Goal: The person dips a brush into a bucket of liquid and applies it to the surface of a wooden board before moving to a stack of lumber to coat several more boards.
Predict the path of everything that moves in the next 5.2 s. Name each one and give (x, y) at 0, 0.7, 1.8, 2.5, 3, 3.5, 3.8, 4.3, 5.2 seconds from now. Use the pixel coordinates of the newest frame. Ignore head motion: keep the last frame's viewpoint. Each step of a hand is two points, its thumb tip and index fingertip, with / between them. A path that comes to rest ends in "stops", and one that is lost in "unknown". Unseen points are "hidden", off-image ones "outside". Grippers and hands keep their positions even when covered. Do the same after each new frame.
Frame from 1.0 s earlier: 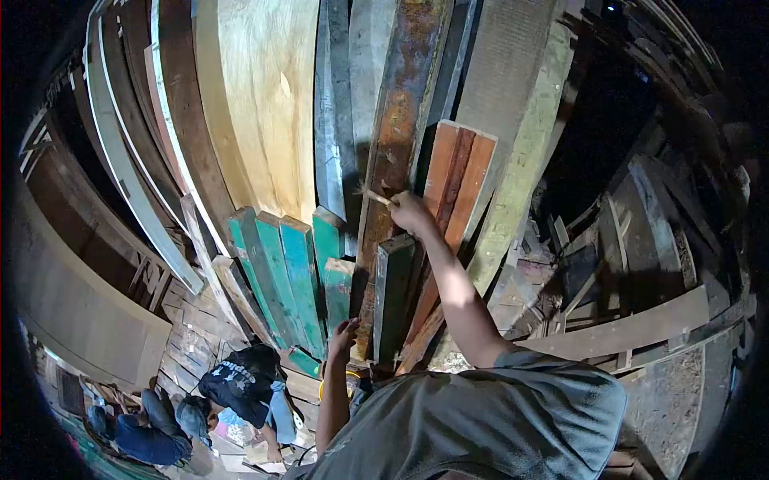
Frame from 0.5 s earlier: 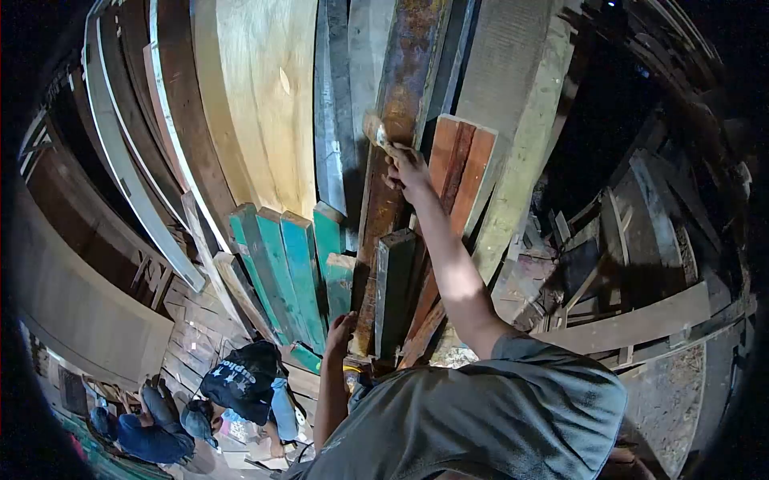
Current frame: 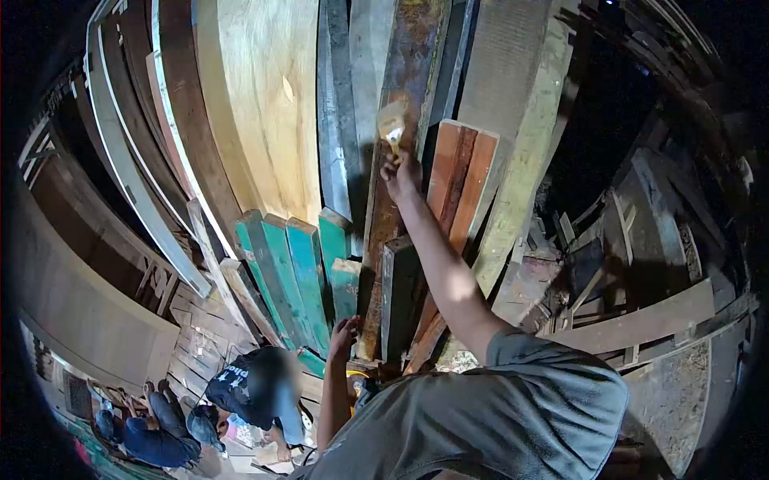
wooden-handled paintbrush: (393, 133) (379, 161) (402, 199) (417, 214) (433, 234) (466, 220) (463, 174) (459, 171) (489, 118)
left hand: (353, 318)/(358, 319) (355, 326)/(361, 327) (362, 326)/(366, 327) (365, 328)/(369, 331) (382, 327)/(384, 327) (392, 323)/(396, 324) (389, 323)/(394, 325) (376, 329)/(378, 328) (412, 272)/(391, 248)
right hand: (403, 148)/(397, 154) (380, 157)/(371, 161) (416, 204)/(411, 204) (428, 227)/(423, 230) (446, 245)/(439, 249) (468, 240)/(465, 241) (459, 199)/(459, 195) (458, 189)/(461, 188) (518, 122)/(514, 114)

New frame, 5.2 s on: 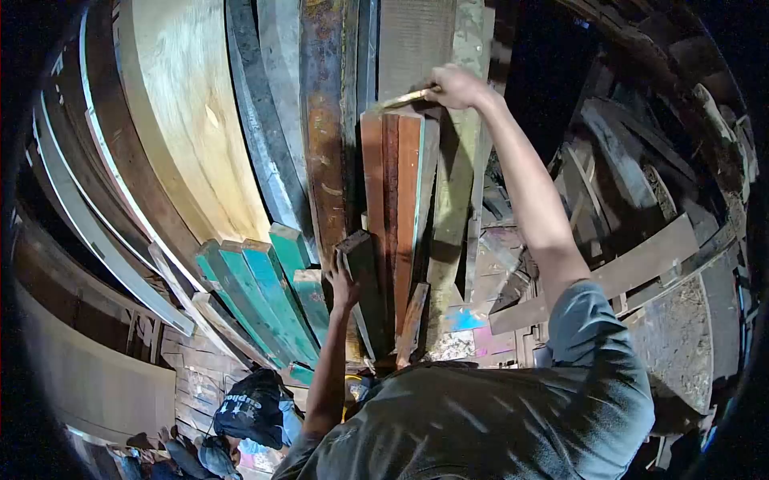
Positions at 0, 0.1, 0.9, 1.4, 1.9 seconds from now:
wooden-handled paintbrush: (401, 100) (384, 94) (423, 88) (387, 93) (447, 103)
right hand: (432, 96)/(429, 89) (419, 87)/(416, 82) (442, 68)/(434, 64) (410, 80)/(399, 78) (469, 87)/(460, 83)

